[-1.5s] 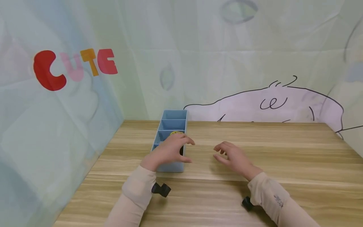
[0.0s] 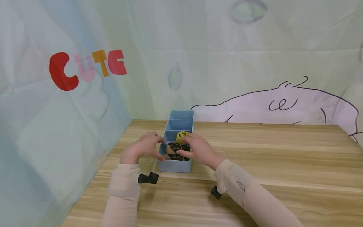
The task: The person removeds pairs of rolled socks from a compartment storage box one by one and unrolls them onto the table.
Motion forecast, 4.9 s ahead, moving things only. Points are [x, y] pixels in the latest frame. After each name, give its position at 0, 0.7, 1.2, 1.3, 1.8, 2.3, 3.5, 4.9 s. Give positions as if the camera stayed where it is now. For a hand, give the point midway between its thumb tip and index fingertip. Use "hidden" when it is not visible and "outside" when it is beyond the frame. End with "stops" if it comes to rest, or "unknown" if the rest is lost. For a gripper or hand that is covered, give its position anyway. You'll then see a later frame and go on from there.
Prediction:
brown argyle sock: [175, 151] [172, 149] [172, 149] [172, 148] [173, 149] [174, 148] [184, 143] [212, 155]
left hand: [159, 151] [160, 151] [160, 151] [160, 151] [161, 151] [161, 152] [166, 143] [198, 152]
right hand: [172, 147] [168, 148] [168, 148] [168, 148] [169, 148] [168, 144] [180, 135] [209, 147]

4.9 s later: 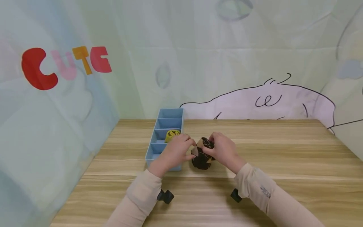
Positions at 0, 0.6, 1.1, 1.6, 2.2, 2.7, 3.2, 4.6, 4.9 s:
brown argyle sock: [202, 153] [208, 155] [212, 155] [213, 155] [215, 156] [214, 156] [214, 156] [212, 162] [210, 163]
left hand: [188, 151] [195, 153] [202, 155] [203, 154] [205, 153] [203, 152] [201, 149] [200, 160] [198, 161]
right hand: [199, 145] [204, 147] [208, 147] [210, 148] [211, 147] [213, 149] [214, 153] [210, 159] [209, 160]

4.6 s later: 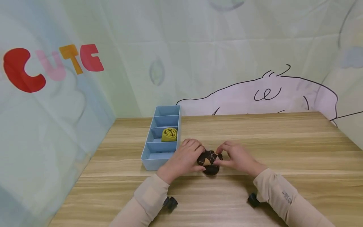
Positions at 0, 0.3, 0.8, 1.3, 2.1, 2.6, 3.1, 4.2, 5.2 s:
brown argyle sock: [210, 160] [208, 162] [205, 164] [204, 165] [204, 163] [206, 161] stops
brown argyle sock: hidden hidden hidden hidden [203, 167] [198, 148] stops
left hand: [197, 159] [196, 160] [194, 160] [193, 159] [193, 154] [195, 173] [194, 175] [194, 178] [194, 179]
right hand: [208, 157] [207, 159] [205, 161] [202, 160] [201, 155] [201, 151] [202, 151] [203, 153] [205, 145]

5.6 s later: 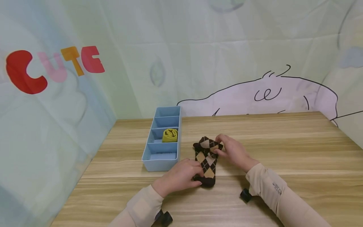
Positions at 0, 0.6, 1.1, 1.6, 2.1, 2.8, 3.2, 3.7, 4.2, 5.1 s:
left hand: [195, 179] [195, 180] [196, 181] [196, 183] [198, 185] stops
right hand: [208, 146] [208, 144] [208, 143] [206, 143] [204, 147] [205, 143] [206, 139] [208, 138] stops

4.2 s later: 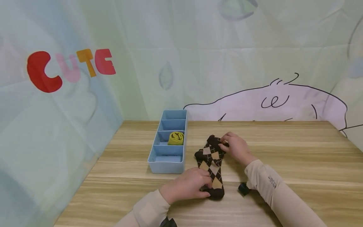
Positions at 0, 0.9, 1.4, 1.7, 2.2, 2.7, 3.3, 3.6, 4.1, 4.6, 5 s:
right hand: [213, 143] [215, 143] [216, 137] [217, 133] [219, 134] [218, 135] [218, 135] [218, 134] [217, 133] [214, 138] [215, 137]

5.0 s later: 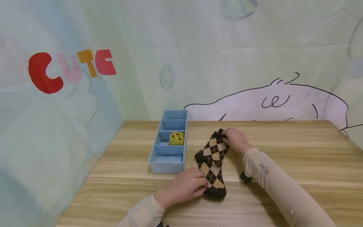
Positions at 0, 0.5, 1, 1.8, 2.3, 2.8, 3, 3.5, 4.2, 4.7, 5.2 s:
brown argyle sock: [212, 162] [213, 160] [214, 159] [223, 160] [233, 163] [241, 166] [240, 166] [238, 169] [237, 170] stops
left hand: [200, 186] [199, 183] [199, 180] [210, 183] [219, 185] [225, 187] [225, 187] [225, 194] [224, 196] [215, 186] [199, 171]
right hand: [215, 137] [216, 135] [216, 131] [224, 129] [235, 132] [242, 136] [242, 137] [237, 138] [236, 139] [236, 136] [227, 132]

